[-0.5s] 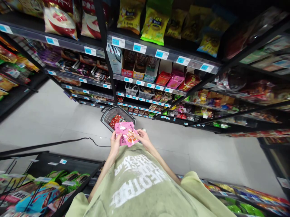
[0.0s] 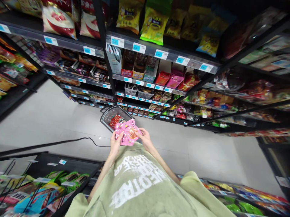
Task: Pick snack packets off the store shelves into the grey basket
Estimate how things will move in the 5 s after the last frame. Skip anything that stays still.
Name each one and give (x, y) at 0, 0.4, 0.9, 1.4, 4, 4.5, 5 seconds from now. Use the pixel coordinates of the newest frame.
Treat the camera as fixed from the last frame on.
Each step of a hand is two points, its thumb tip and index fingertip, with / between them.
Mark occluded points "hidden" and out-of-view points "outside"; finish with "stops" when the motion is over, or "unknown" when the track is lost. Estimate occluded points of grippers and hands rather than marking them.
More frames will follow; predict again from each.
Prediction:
pink snack packets: (126, 133) (124, 134) (124, 134) (124, 135) hidden (141, 107) (144, 106)
pink snack packet: hidden (137, 129) (138, 134) (137, 135) hidden hidden hidden
right hand: (136, 133)/(137, 130) (138, 134)/(141, 125) (139, 131)/(138, 128) (137, 133)/(137, 129) unknown

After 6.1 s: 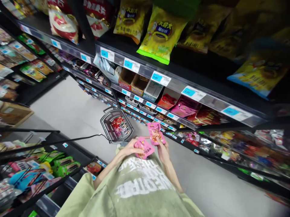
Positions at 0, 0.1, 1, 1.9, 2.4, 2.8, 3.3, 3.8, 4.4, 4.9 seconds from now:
pink snack packets: (141, 145) (144, 147) (145, 146) (132, 142) (129, 143) (130, 142) (139, 141) (156, 135) (144, 139) (148, 137)

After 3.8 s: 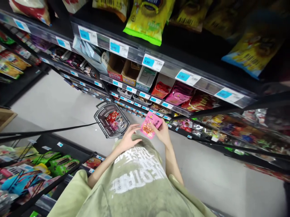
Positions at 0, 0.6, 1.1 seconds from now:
pink snack packets: (151, 125) (139, 130) (143, 128)
left hand: (142, 139)/(142, 129) (138, 134)/(138, 130) (141, 140)/(133, 122)

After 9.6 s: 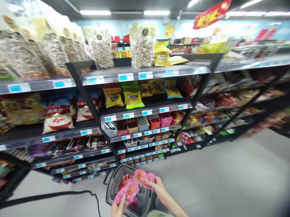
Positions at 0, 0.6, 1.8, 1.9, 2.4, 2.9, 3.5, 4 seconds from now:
pink snack packets: (127, 192) (132, 185) (134, 187) (145, 189) (143, 192) (137, 195) stops
pink snack packet: hidden (149, 171) (152, 182) (154, 186) (153, 191) (151, 192) (171, 180) (179, 180)
left hand: (126, 191)/(125, 188) (132, 192)/(129, 183) (137, 194)/(136, 186) (141, 199)/(143, 189) (148, 198)/(143, 196) (141, 197)/(132, 187) (140, 195)/(137, 185) (139, 196)/(139, 191)

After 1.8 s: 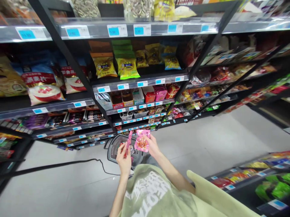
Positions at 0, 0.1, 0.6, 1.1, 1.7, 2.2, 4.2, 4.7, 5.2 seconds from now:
pink snack packets: (128, 145) (137, 145) (135, 147) (130, 149) (130, 148) (130, 148) (151, 134) (152, 132) (152, 126)
pink snack packet: (142, 140) (144, 143) (143, 146) (142, 146) (158, 138) (164, 137) hidden hidden hidden
left hand: (130, 149)/(129, 144) (134, 152)/(135, 145) (139, 150)/(135, 149) (134, 150)/(126, 145) (132, 149)/(130, 144) (132, 150)/(132, 147) (153, 135)/(153, 133) (153, 133)/(153, 131) (156, 128)/(148, 125)
right hand: (143, 135)/(143, 134) (143, 136)/(142, 135) (140, 140)/(139, 139) (141, 140)/(140, 138) (155, 133)/(154, 131) (157, 133)/(157, 133) unknown

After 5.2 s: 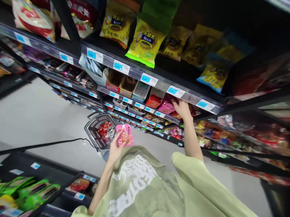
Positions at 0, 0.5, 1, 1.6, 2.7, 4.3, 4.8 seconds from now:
pink snack packets: (125, 135) (144, 136) (143, 134) (157, 134) (177, 104) (171, 102) (173, 103)
left hand: (126, 141)/(123, 131) (142, 141)/(141, 130) (143, 139)/(139, 127) (151, 138)/(157, 126) (167, 115)/(173, 106) (170, 102)/(168, 103) (169, 102)/(168, 104)
right hand: (172, 100)/(172, 97) (147, 132)/(146, 134) (149, 129)/(146, 130) (157, 138)/(157, 132) (182, 107)/(182, 104) unknown

